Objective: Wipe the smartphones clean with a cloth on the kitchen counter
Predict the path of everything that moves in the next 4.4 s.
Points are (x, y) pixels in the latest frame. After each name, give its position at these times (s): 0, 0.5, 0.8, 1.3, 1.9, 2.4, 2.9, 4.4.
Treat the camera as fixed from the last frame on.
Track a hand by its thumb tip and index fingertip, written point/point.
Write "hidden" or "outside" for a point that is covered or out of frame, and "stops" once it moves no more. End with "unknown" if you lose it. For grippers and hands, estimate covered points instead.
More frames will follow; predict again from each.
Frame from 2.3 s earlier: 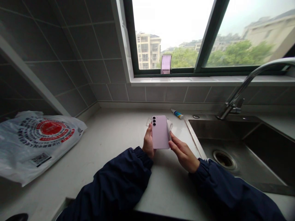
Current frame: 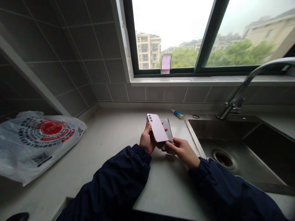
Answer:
pink smartphone: (158, 128) (158, 127) (158, 128) (157, 132) (163, 137) (165, 141) (165, 143) (161, 137)
light grey wiping cloth: (168, 145) (169, 140) (171, 141) (172, 134) (163, 137) (163, 130) (165, 129) (158, 140)
left hand: (150, 121)/(154, 117) (159, 125)/(156, 124) (157, 124)/(154, 125) (149, 121)/(159, 121) (152, 123)/(164, 122) (156, 125)/(171, 125) (158, 126)/(171, 124) (148, 123)/(164, 125)
right hand: (166, 142)/(165, 143) (173, 136)/(174, 136) (174, 137)/(175, 137) (176, 134)/(176, 132) (170, 144)/(166, 134) (165, 147)/(164, 130) (165, 147)/(167, 128) (161, 156)/(155, 139)

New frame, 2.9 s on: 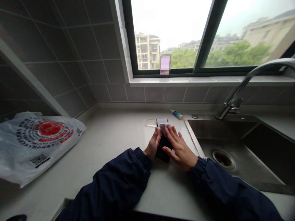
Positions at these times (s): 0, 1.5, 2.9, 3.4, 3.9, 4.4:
pink smartphone: (164, 144) (160, 138) (163, 142) (158, 137) (157, 136) (160, 139)
light grey wiping cloth: (164, 129) (157, 141) (158, 137) (154, 148) (154, 146) (159, 135)
left hand: (157, 126)/(170, 125) (147, 123)/(163, 125) (150, 125)/(167, 125) (143, 123)/(159, 124) (143, 123)/(160, 125) (148, 123)/(164, 125)
right hand: (164, 147)/(166, 128) (161, 157)/(154, 140) (160, 157)/(157, 136) (160, 163)/(151, 147) (161, 159)/(152, 146) (164, 149)/(158, 136)

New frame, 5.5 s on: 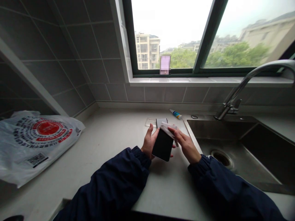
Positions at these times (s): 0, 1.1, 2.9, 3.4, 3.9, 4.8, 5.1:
pink smartphone: (164, 144) (166, 149) (149, 129) stops
light grey wiping cloth: (168, 130) (170, 133) (172, 136) (171, 138) (171, 138) (171, 137) (172, 132)
left hand: (152, 124)/(169, 126) (160, 128)/(175, 132) (148, 123)/(150, 122) unknown
right hand: (174, 132)/(168, 128) (175, 132)/(169, 139) (175, 132)/(171, 131) (173, 132)/(170, 132) (173, 133)/(169, 133) (173, 133)/(170, 132) (174, 132)/(172, 129)

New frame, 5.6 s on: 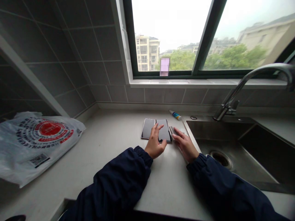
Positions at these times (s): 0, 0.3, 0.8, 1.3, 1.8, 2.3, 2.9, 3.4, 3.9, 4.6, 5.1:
large black smartphone: (163, 131) (163, 130) (164, 131) (165, 131) (159, 131) (159, 132) (156, 131) (155, 130) (163, 140) (165, 146) (166, 149)
light grey wiping cloth: (174, 132) (173, 134) (173, 141) (175, 143) (172, 144) (171, 133) (174, 134) (174, 136) (182, 133) (164, 131) (167, 132)
left hand: (164, 140)/(164, 126) (166, 141)/(162, 125) (166, 138)/(163, 127) (163, 136)/(158, 126) (150, 123)/(164, 124) (150, 124)/(161, 125) (150, 124)/(159, 123) (149, 123)/(158, 122) (158, 128)/(172, 135) (158, 128)/(174, 133) (161, 130)/(179, 140)
right hand: (172, 134)/(172, 127) (174, 133)/(172, 128) (170, 138)/(170, 133) (172, 138)/(171, 132) (169, 140)/(167, 132) (167, 140)/(166, 134) (171, 136)/(175, 129) (173, 134)/(174, 132) (182, 129)/(183, 128) (167, 143)/(162, 135) (167, 142)/(164, 130)

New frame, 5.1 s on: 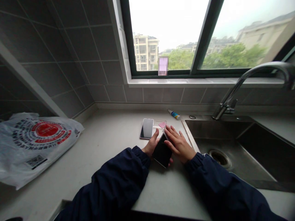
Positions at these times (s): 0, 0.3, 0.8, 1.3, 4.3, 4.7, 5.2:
light grey wiping cloth: (165, 131) (164, 133) (160, 133) (160, 134) (157, 142) (163, 135) (166, 130)
left hand: (159, 130)/(177, 139) (159, 129)/(176, 139) (154, 127)/(172, 131) (152, 127)/(172, 131) (152, 127)/(162, 135) (153, 128)/(172, 133) (156, 128)/(174, 139)
right hand: (166, 141)/(163, 129) (165, 143)/(161, 131) (162, 149)/(157, 135) (165, 144)/(158, 136) (160, 151)/(154, 141) (165, 142)/(160, 133) (168, 138)/(165, 128)

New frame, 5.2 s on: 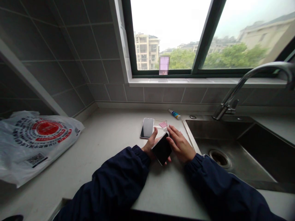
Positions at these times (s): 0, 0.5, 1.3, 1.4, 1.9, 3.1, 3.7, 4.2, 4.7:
light grey wiping cloth: (167, 130) (169, 131) (170, 135) (170, 135) (169, 133) (171, 133) (175, 140) stops
left hand: (157, 128)/(175, 139) (163, 136)/(170, 145) (167, 137)/(170, 135) (167, 137)/(170, 134) (169, 139)/(172, 138) (166, 136)/(173, 146) (167, 138)/(173, 139) (166, 137)/(173, 149) (165, 136)/(172, 139)
right hand: (168, 138)/(166, 127) (170, 136)/(168, 128) (172, 134)/(169, 128) (173, 134)/(169, 128) (172, 135)/(167, 128) (173, 134)/(169, 127) stops

